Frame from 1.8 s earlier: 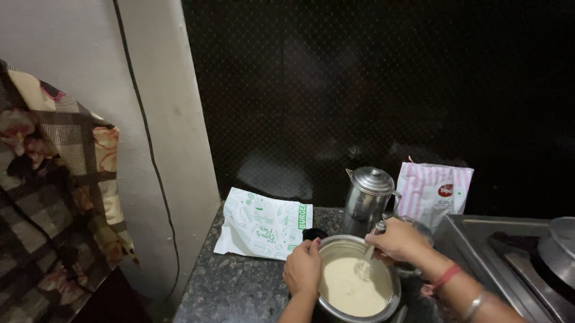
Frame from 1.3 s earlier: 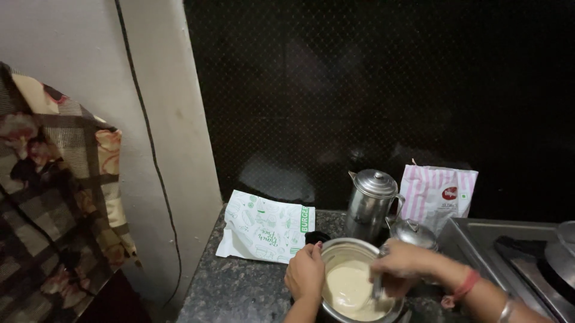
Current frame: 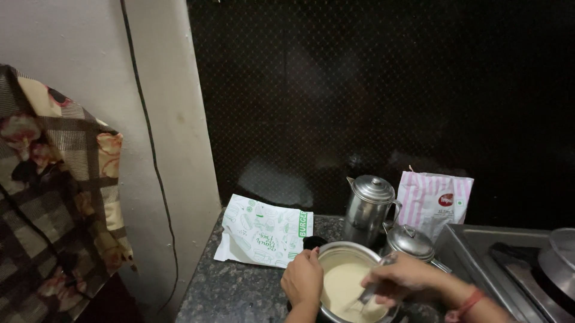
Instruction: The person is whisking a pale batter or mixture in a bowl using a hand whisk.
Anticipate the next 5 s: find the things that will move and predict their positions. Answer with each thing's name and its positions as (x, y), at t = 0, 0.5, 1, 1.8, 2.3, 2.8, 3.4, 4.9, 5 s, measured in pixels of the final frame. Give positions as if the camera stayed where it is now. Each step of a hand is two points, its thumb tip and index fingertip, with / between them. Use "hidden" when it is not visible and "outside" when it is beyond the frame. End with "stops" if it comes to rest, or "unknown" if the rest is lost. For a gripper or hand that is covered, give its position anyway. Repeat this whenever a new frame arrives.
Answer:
steel hand whisk: (370, 290) (390, 230) (390, 221) (372, 254) (358, 285) (343, 270) (341, 270) (368, 263) (357, 274)
right hand: (372, 277)/(365, 287) (396, 209)/(390, 220) (398, 201)/(388, 212) (376, 240)/(372, 247) (356, 268)/(356, 285) (346, 256)/(342, 269) (343, 258)/(339, 271) (373, 252)/(367, 259) (364, 260)/(355, 269)

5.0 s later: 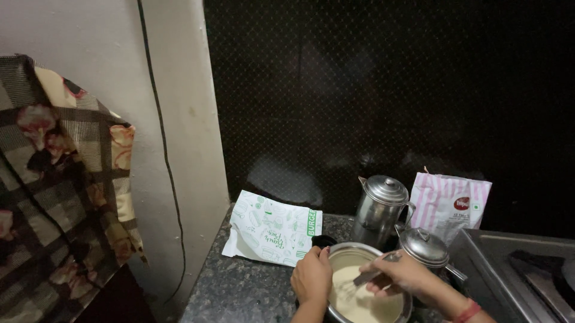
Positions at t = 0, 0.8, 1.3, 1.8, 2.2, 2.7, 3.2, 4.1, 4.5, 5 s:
steel hand whisk: (367, 276) (408, 225) (404, 231) (367, 278) (371, 284) (370, 289) (370, 292) (365, 290) (366, 287) (369, 283)
black measuring scoop: (323, 240) (323, 240) (323, 240) (323, 240) (320, 247) (316, 229) (346, 249) (324, 237) stops
left hand: (325, 248)/(322, 260) (322, 248)/(315, 255) (306, 258)/(299, 259) (305, 269)/(293, 270) (301, 260)/(304, 267) (290, 246)/(293, 246) (314, 254)/(313, 252) (303, 247)/(306, 248) (311, 248)/(304, 257) (320, 247)/(317, 252)
right hand: (374, 262)/(364, 271) (424, 206)/(409, 215) (418, 212)/(404, 220) (368, 278)/(364, 272) (367, 282)/(366, 279) (366, 288)/(367, 283) (363, 290)/(364, 282) (361, 293)/(360, 281) (360, 287)/(361, 279) (363, 279)/(365, 280)

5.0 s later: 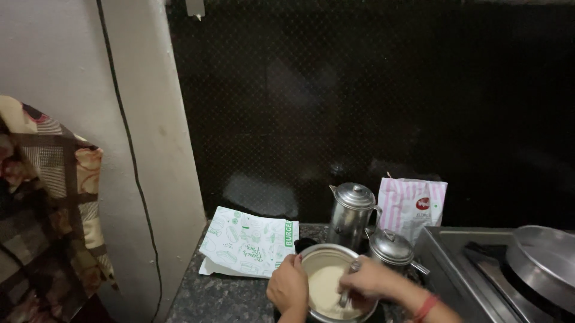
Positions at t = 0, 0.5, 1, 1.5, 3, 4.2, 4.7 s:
steel hand whisk: (348, 287) (337, 286) (331, 281) (327, 272) (337, 253) (376, 280) (357, 296)
right hand: (341, 283)/(344, 284) (334, 277)/(332, 286) (325, 267)/(326, 280) (325, 260)/(324, 271) (339, 246)/(338, 249) (376, 271)/(375, 273) (355, 283)/(351, 297)

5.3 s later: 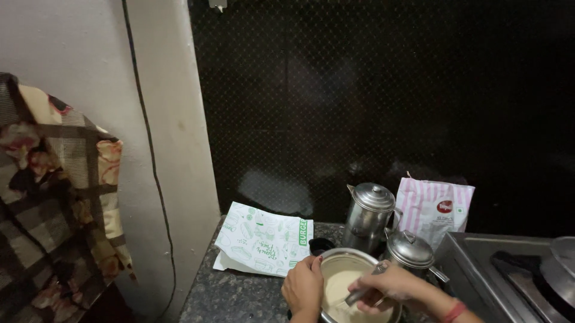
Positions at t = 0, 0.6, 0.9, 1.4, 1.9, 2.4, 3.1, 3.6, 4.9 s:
steel hand whisk: (358, 293) (360, 284) (382, 276) (383, 280) (388, 234) (390, 233) (368, 260) (345, 292) (348, 273)
right hand: (357, 284)/(354, 292) (358, 274)/(355, 283) (383, 262)/(381, 269) (381, 271)/(382, 277) (392, 218)/(383, 224) (394, 217)/(386, 224) (366, 248)/(371, 256) (341, 295)/(340, 302) (348, 266)/(341, 267)

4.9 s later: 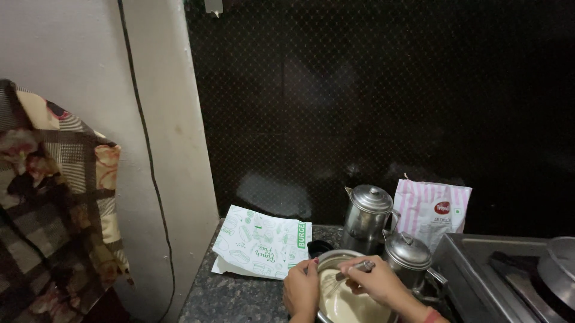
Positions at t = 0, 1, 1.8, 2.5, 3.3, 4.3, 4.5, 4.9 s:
steel hand whisk: (346, 275) (372, 267) (360, 262) (351, 263) (350, 290) (363, 268) (351, 292) (370, 269)
right hand: (346, 268)/(339, 269) (369, 258)/(371, 266) (355, 261)/(356, 257) (345, 262)/(345, 264) (346, 283)/(344, 293) (362, 259)/(358, 265) (352, 281)/(346, 290) (368, 259)/(366, 266)

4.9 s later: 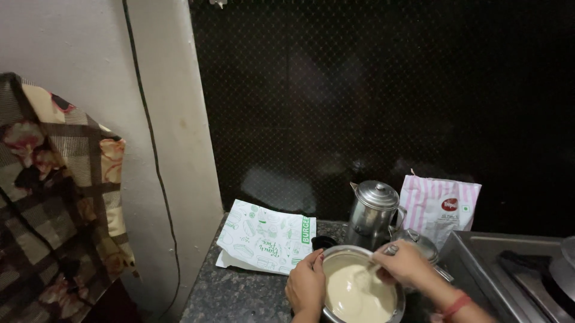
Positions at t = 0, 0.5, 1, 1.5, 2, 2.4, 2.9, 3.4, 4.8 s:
steel hand whisk: (376, 266) (389, 283) (372, 298) (361, 294) (364, 292) (395, 249) (405, 229) (406, 227) (384, 265)
steel bowl of batter: (360, 287) (360, 289) (358, 289) (359, 290) (358, 289) (359, 288) (358, 286) (359, 287) (347, 278)
left hand: (319, 255)/(319, 252) (319, 256)/(320, 254) (319, 257)/(319, 254) (319, 258)/(319, 255) (318, 258)/(317, 254) (319, 257)/(319, 254) (317, 256)/(318, 253) (317, 256)/(318, 254) (313, 240)/(315, 241)
right hand: (374, 256)/(372, 263) (387, 270)/(393, 273) (369, 289)/(366, 296) (362, 283)/(353, 291) (364, 280)/(357, 289) (406, 228)/(395, 239) (415, 210)/(403, 220) (419, 207)/(405, 216) (386, 264)/(376, 259)

